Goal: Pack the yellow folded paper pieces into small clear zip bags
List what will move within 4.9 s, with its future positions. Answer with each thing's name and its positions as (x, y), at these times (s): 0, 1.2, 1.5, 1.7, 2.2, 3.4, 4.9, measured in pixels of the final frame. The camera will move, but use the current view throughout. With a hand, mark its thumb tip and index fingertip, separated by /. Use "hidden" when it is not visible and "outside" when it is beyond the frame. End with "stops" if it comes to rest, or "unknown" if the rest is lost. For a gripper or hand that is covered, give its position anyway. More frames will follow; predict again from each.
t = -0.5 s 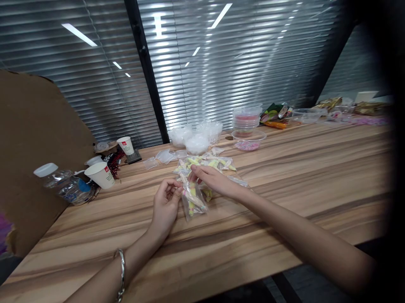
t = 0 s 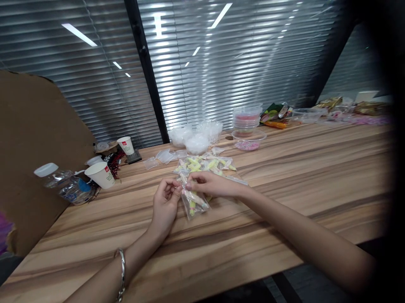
left hand: (183, 186)/(178, 186) (193, 195)/(186, 183) (195, 196)/(186, 183) (196, 198)/(187, 185) (195, 195)/(188, 183) (194, 200)/(189, 183) (188, 188)/(183, 177)
right hand: (188, 188)/(191, 190) (192, 183)/(192, 183) (193, 181)/(192, 182) (193, 183)/(192, 183) (193, 180)/(192, 182) (193, 184)/(195, 185) (187, 184)/(190, 188)

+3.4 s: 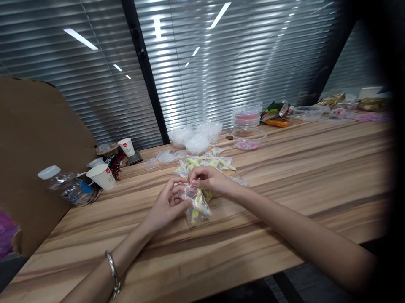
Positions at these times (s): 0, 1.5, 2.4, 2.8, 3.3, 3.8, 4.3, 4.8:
small clear zip bag: (196, 205) (195, 195) (196, 193) (197, 194) (196, 196) (197, 198) (198, 196) (198, 193)
yellow folded paper piece: (197, 208) (195, 197) (198, 195) (198, 197) (197, 199) (198, 202) (200, 200) (200, 196)
left hand: (192, 200)/(187, 183) (187, 189)/(182, 178) (187, 190)/(184, 177) (186, 191)/(185, 176) (185, 191)/(185, 177) (187, 194)/(188, 179) stops

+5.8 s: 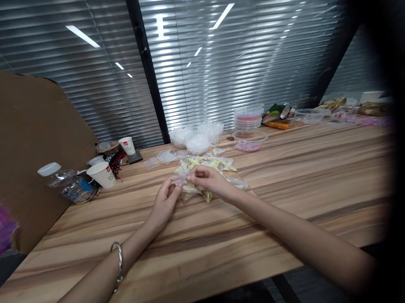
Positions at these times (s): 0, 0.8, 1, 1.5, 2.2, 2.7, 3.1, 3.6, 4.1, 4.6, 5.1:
small clear zip bag: (189, 186) (193, 190) (195, 191) (195, 193) (196, 196) (198, 198) (198, 199) (199, 200) (198, 201) (193, 197) (193, 196)
yellow folded paper piece: (189, 189) (194, 191) (196, 193) (196, 195) (198, 200) (199, 201) (200, 203) (201, 204) (199, 205) (194, 202) (193, 201)
left hand: (182, 183)/(183, 176) (187, 189)/(183, 180) (190, 193)/(186, 181) (190, 193)/(193, 184) (193, 198)/(197, 187) (194, 201)/(198, 189) (195, 202)/(200, 190) (194, 203)/(200, 192) (194, 204)/(198, 194) (189, 197)/(193, 186) (187, 196)/(193, 186)
right hand: (189, 179)/(190, 181) (190, 175)/(189, 182) (191, 177)/(188, 181) (191, 179)/(189, 182) (190, 181)/(186, 185) (190, 182)/(188, 189) (190, 183)/(189, 189) (189, 184)/(188, 190) (188, 186)/(187, 192) (185, 189)/(183, 184) (186, 189)/(184, 183)

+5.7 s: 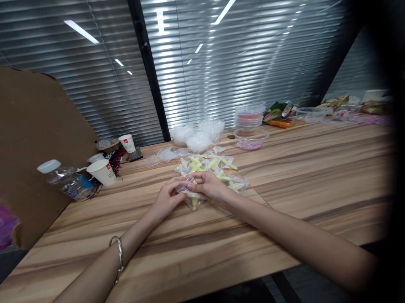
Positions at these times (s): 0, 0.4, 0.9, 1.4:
left hand: (189, 193)/(193, 184) (186, 186)/(190, 183) (186, 183)/(183, 182) (186, 185)/(181, 182)

